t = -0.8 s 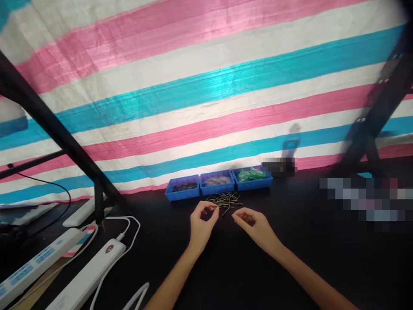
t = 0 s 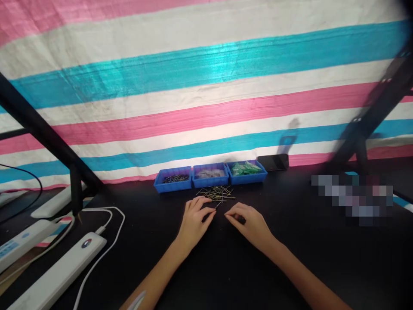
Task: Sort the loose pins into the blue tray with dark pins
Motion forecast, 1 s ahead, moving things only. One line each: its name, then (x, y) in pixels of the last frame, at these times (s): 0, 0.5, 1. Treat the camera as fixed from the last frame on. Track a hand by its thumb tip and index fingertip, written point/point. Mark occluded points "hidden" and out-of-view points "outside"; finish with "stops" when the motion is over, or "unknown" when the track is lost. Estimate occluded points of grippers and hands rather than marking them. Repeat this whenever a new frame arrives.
left hand: (213, 212)/(216, 212) (216, 215)/(220, 206) (218, 221)/(223, 217)

